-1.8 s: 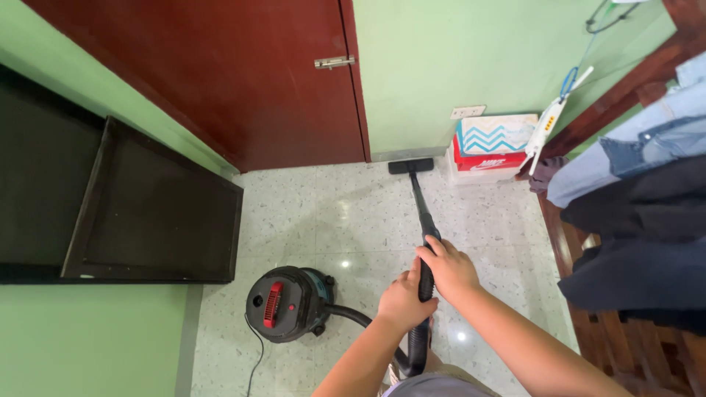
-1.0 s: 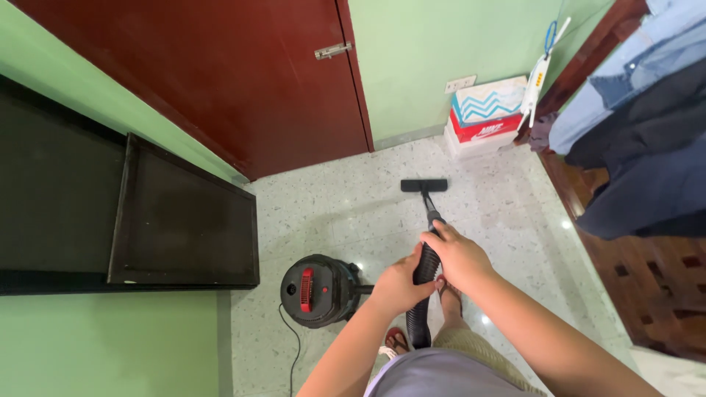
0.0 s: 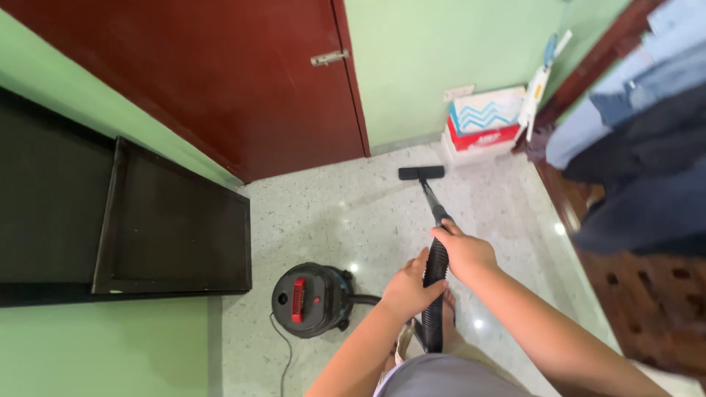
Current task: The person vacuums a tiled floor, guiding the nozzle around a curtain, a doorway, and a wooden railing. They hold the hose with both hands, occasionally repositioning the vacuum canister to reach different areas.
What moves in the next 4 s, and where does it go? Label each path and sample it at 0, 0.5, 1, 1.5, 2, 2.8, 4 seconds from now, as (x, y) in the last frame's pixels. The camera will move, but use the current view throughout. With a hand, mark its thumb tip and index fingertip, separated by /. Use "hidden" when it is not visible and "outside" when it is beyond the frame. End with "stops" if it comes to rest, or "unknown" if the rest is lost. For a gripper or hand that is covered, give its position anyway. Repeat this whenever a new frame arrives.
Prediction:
black vacuum hose with wand and floor nozzle: (440, 216) (415, 249) (455, 222) (468, 226) (444, 220) (545, 154) (530, 208)
left hand: (446, 286)/(422, 247) (413, 292)/(408, 240) (450, 291)/(433, 248) (459, 296)/(454, 257) (431, 256)/(446, 215) (520, 205)/(519, 169) (518, 242)/(534, 202)
right hand: (455, 249)/(436, 232) (435, 266)/(415, 228) (459, 256)/(447, 244) (471, 265)/(456, 244) (459, 238)/(447, 208) (530, 185)/(526, 166) (520, 230)/(527, 193)

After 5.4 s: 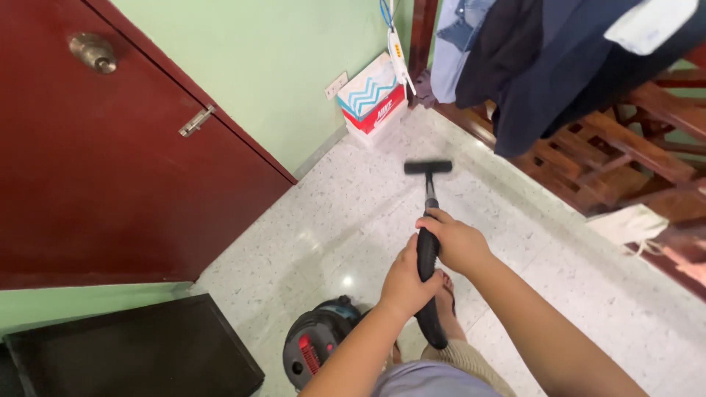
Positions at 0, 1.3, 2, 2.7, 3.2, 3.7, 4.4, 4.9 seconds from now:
black vacuum hose with wand and floor nozzle: (430, 210) (472, 195) (445, 258) (497, 204) (518, 196) (495, 286) (502, 287) (545, 228)
left hand: (441, 273)/(413, 231) (460, 271)/(443, 233) (453, 302)/(438, 239) (489, 275)/(468, 232) (505, 270)/(484, 231) (482, 358)/(471, 301) (465, 345)/(473, 298) (502, 309)/(494, 268)
right hand: (438, 241)/(419, 225) (474, 229)/(463, 210) (452, 259)/(440, 238) (497, 238)/(484, 219) (518, 225)/(504, 209) (489, 323)/(477, 296) (487, 320)/(482, 295) (543, 259)/(531, 239)

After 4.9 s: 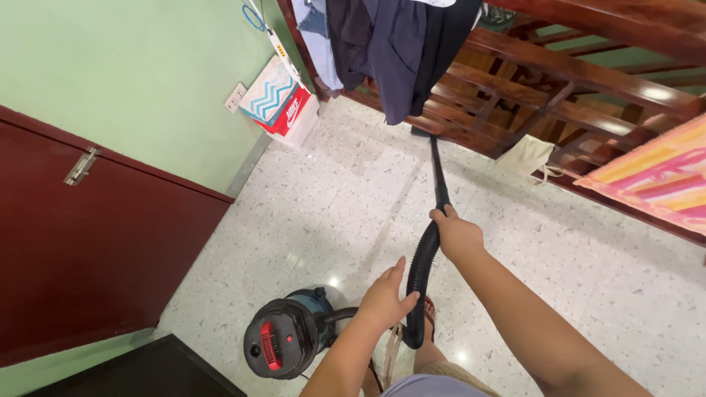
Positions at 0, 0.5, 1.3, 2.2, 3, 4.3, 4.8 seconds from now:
black vacuum hose with wand and floor nozzle: (442, 201) (425, 255) (354, 371) (474, 240) outside (517, 279) (492, 377)
left hand: (415, 297)/(400, 257) (417, 332)/(396, 284) outside/(342, 366) (429, 322)/(426, 282) outside (478, 391)/(466, 340) outside
right hand: (448, 232)/(433, 215) (429, 290)/(415, 264) (371, 370)/(366, 340) (463, 271)/(457, 252) outside (517, 312)/(506, 290) outside/(472, 376)

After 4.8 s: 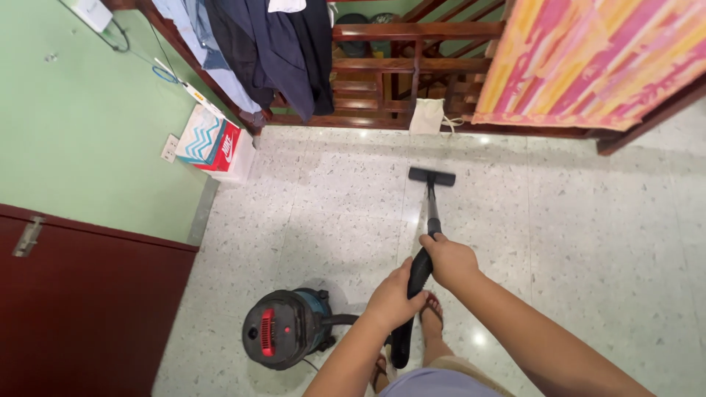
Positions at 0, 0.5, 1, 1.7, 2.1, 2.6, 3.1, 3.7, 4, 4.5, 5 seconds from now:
black vacuum hose with wand and floor nozzle: (434, 228) (400, 324) (457, 231) (472, 174) (444, 207) (402, 309) (427, 223) (457, 171) (444, 183) (373, 265) (397, 244)
left hand: (427, 295)/(408, 256) (396, 358)/(394, 311) (445, 288)/(434, 249) (456, 254)/(439, 224) (443, 268)/(423, 241) (405, 354)/(392, 311) (427, 289)/(417, 258) (450, 246)/(429, 227) (442, 255)/(420, 232) (370, 300)/(362, 270) (394, 279)/(388, 245)
right hand: (438, 260)/(423, 239) (410, 329)/(404, 306) (456, 261)/(443, 241) (476, 206)/(462, 188) (445, 243)/(431, 222) (415, 318)/(395, 282) (426, 272)/(417, 242) (460, 210)/(451, 191) (446, 224)/(436, 201) (380, 279)/(370, 248) (401, 259)/(393, 231)

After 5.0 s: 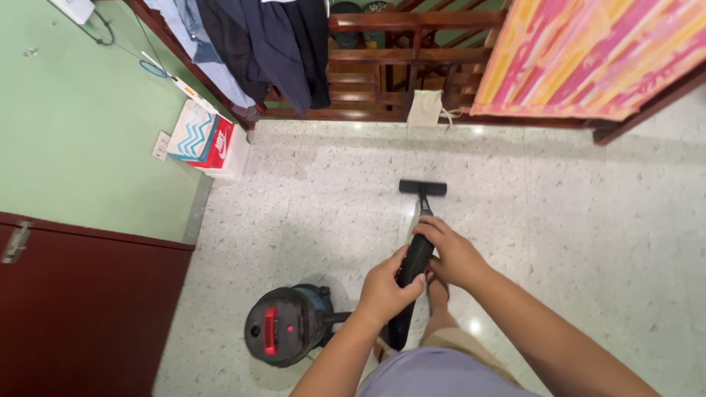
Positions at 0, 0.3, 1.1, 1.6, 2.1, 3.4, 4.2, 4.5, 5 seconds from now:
black vacuum hose with wand and floor nozzle: (421, 243) (443, 172) (435, 215) (412, 308) (441, 232) (460, 321) (500, 236) (509, 207) (518, 278)
left hand: (422, 278)/(413, 244) (441, 235)/(427, 212) (439, 276)/(422, 248) (419, 337)/(401, 297) (444, 293)/(426, 262) outside/(445, 350) (498, 311)/(480, 269) (499, 295)/(483, 261) (514, 352)/(486, 306)
right hand: (424, 257)/(416, 229) (446, 214)/(436, 193) (442, 265)/(420, 236) (416, 318)/(402, 286) (440, 279)/(428, 253) (462, 357)/(449, 332) (500, 276)/(486, 259) (510, 237)/(496, 227) (519, 322)/(505, 299)

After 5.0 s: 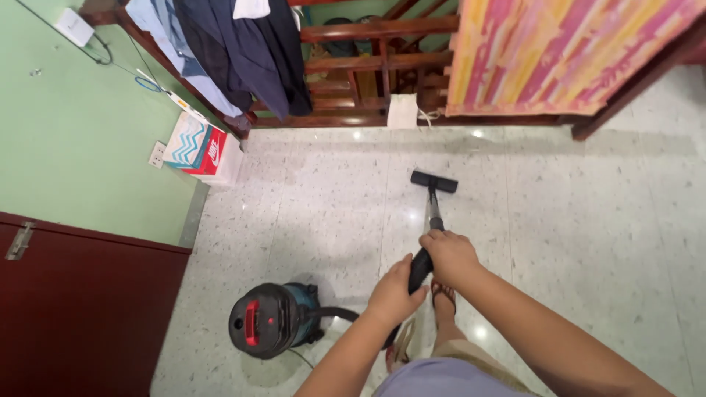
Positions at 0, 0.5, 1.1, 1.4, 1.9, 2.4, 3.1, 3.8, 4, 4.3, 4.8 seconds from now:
black vacuum hose with wand and floor nozzle: (436, 226) (409, 308) (457, 190) (472, 175) (491, 172) (477, 236) (478, 167) (492, 190) (488, 260) (483, 290) (520, 202)
black and teal vacuum canister with red handle: (269, 320) (269, 320) (269, 320) (269, 320) (304, 276) (358, 267) (348, 268) stops
left hand: (427, 289)/(407, 252) (412, 337)/(409, 297) (444, 266)/(432, 255) (456, 248)/(444, 235) (489, 240)/(475, 226) (476, 276)/(459, 240) (479, 225)/(463, 192) (491, 249)/(481, 215) (482, 296)/(483, 251) (471, 327)/(477, 280) (496, 258)/(488, 222)
right hand: (437, 267)/(426, 246) (417, 320)/(412, 300) (460, 223)/(447, 206) (482, 210)/(466, 190) (509, 206)/(489, 185) (492, 247)/(474, 220) (481, 198)/(465, 190) (491, 225)/(478, 212) (498, 272)/(486, 247) (492, 300)/(487, 272) (509, 236)/(498, 217)

